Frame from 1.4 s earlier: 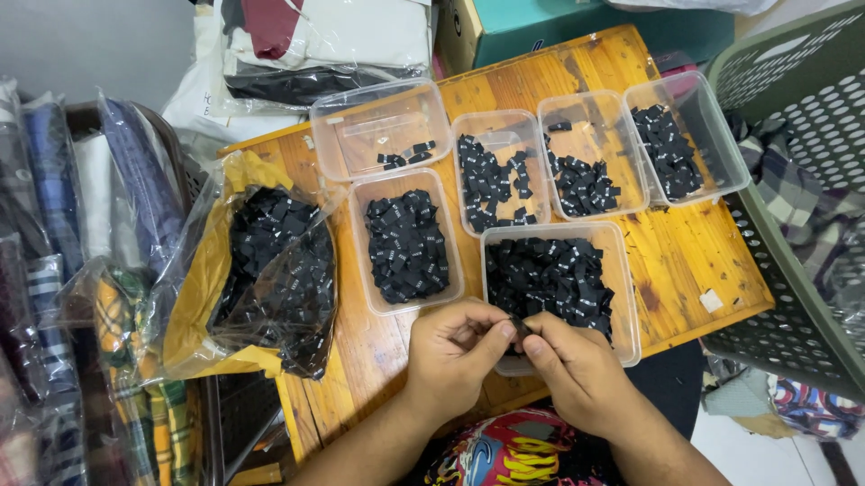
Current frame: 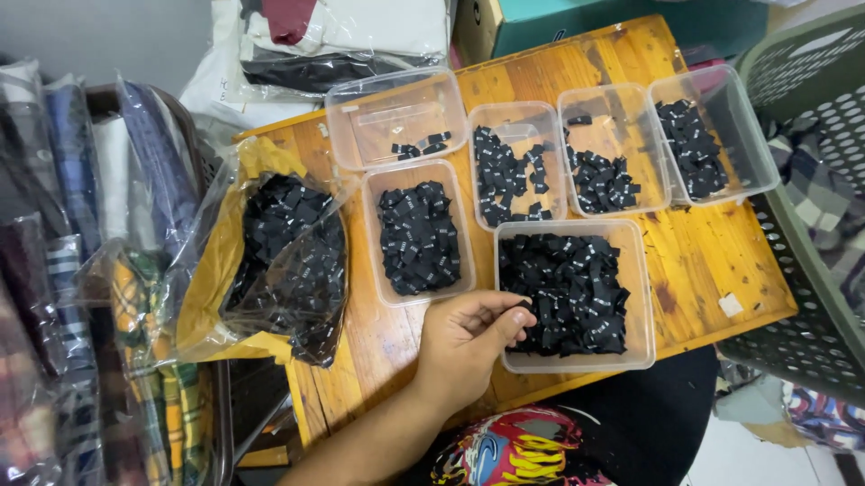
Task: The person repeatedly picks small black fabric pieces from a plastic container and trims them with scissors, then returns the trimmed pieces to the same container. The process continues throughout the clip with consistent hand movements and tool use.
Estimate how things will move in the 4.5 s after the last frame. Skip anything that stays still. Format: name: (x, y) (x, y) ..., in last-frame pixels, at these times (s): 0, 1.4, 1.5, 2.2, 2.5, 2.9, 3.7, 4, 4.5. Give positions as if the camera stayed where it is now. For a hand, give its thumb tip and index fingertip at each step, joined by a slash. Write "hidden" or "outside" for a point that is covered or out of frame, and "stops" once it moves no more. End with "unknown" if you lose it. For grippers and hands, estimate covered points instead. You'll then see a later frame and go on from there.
black thread snips: hidden hidden hidden hidden hidden (586, 326) (608, 300) (614, 306) (777, 194)
small black fabric label: (527, 306) (500, 279) hidden hidden hidden hidden hidden hidden hidden
small black fabric label: hidden hidden hidden hidden hidden hidden (558, 298) (554, 309) (717, 179)
left hand: (521, 315)/(526, 303) (494, 288)/(497, 265) (463, 266)/(466, 246) (504, 296)/(527, 289) (487, 284)/(503, 278) (486, 284)/(501, 280) (533, 311)/(539, 287) (557, 339)/(551, 301) (545, 320)/(548, 308)

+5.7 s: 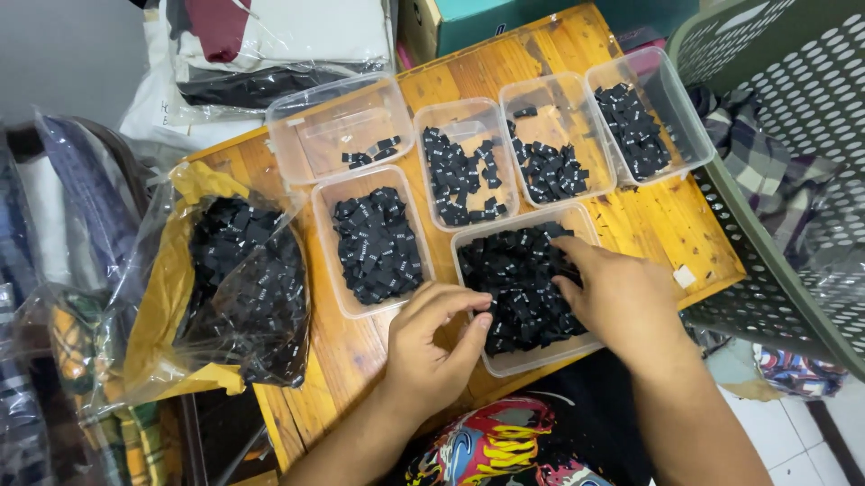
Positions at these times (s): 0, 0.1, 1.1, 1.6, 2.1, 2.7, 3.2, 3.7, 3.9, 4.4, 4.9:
black thread snips: (569, 270) (568, 272) (574, 261) (526, 192) hidden hidden hidden (653, 285) (596, 291) (638, 257) (612, 277)
small black fabric label: hidden hidden hidden hidden hidden hidden hidden hidden hidden (578, 261) (549, 285)
right hand: (562, 281)/(560, 243) (564, 278)/(555, 246) (563, 261)/(561, 238) (518, 193)/(497, 164) (683, 263)/(671, 266) outside outside (618, 282)/(617, 277) (598, 298)/(569, 274) (581, 266)/(579, 258) (556, 289)/(548, 279)

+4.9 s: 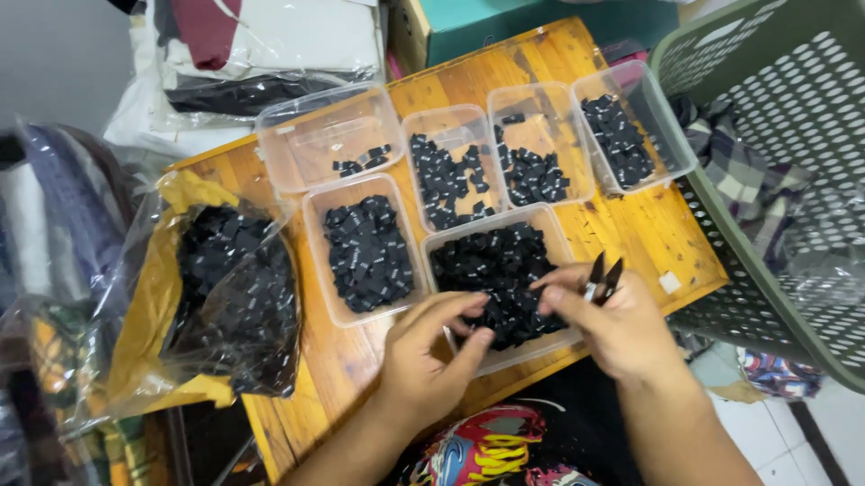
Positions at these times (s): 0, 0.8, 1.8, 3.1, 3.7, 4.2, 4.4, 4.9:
black thread snips: (600, 285) (526, 304) (535, 313) (489, 327) stops
small black fabric label: (539, 293) (471, 307) (477, 320) stops
left hand: (487, 331)/(484, 299) (465, 317)/(468, 305) (478, 330)/(479, 312) (465, 324)/(469, 320) stops
right hand: (546, 296)/(538, 287) (521, 314)/(499, 296) (495, 321)/(496, 324) (488, 339)/(474, 337) (488, 341)/(477, 343) (487, 341)/(473, 344) (487, 341)/(474, 344) (489, 340)/(483, 345)

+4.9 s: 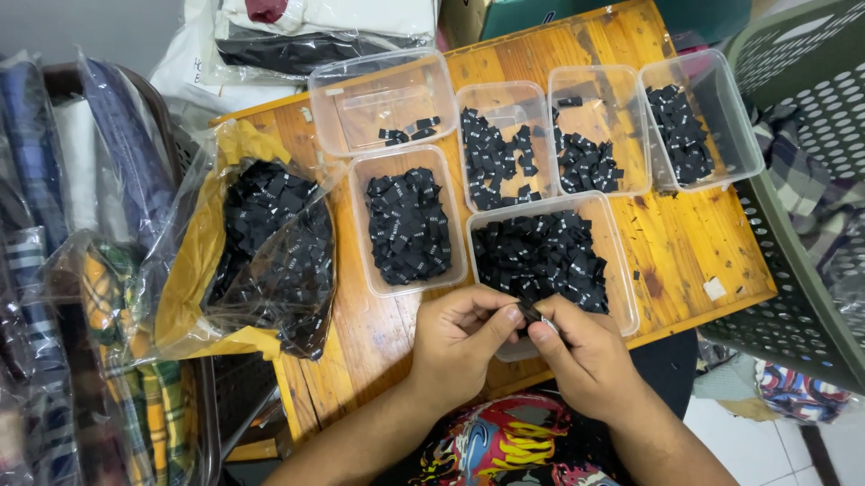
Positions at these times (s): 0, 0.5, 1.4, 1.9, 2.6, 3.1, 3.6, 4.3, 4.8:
black thread snips: (538, 317) (538, 318) (576, 299) (579, 274) (572, 181) (600, 160) (605, 265) (583, 280) (661, 290)
small black fabric label: (522, 306) (522, 308) (526, 304) (531, 290) hidden hidden hidden hidden hidden
left hand: (517, 311)/(517, 310) (517, 312)/(518, 314) (525, 317)/(524, 279) (534, 329)/(520, 272) (507, 307)/(503, 271) (503, 302)/(501, 271) (482, 298)/(481, 281) (484, 299)/(480, 280) (489, 304)/(486, 281)
right hand: (536, 326)/(526, 331) (536, 326)/(525, 333) (541, 305)/(539, 299) (551, 285)/(551, 298) (549, 188)/(549, 194) (568, 163)/(565, 169) (600, 273)/(587, 255) (605, 279)/(577, 231) (603, 281)/(609, 240)

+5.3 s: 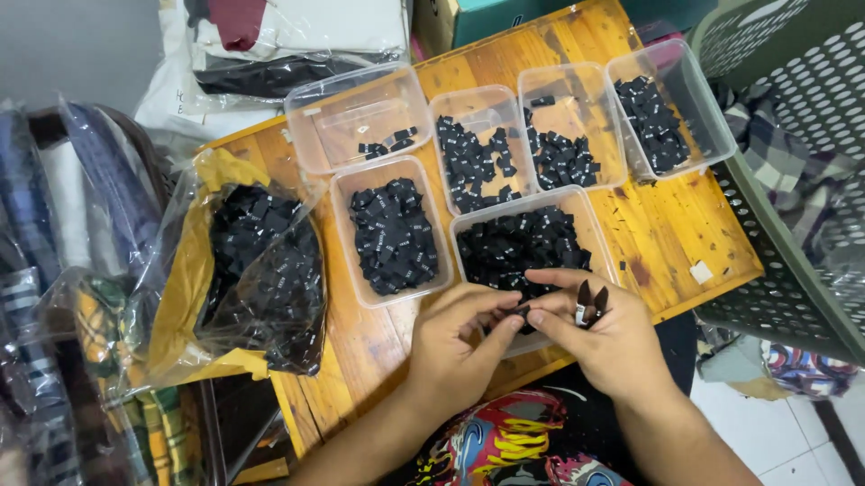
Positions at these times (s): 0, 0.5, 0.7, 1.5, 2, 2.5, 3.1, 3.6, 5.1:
black thread snips: (589, 308) (588, 312) (584, 313) (516, 326) (512, 325) stops
small black fabric label: (522, 312) (520, 315) (518, 316) (487, 305) (489, 310) stops
left hand: (517, 318)/(519, 295) (506, 314)/(500, 292) (507, 317)/(502, 295) (477, 304)/(482, 303) (478, 308)/(485, 309) (481, 309)/(486, 308) stops
right hand: (533, 314)/(529, 276) (536, 316)/(523, 302) (531, 314)/(527, 310) (524, 334)/(502, 320) (511, 338)/(501, 322) stops

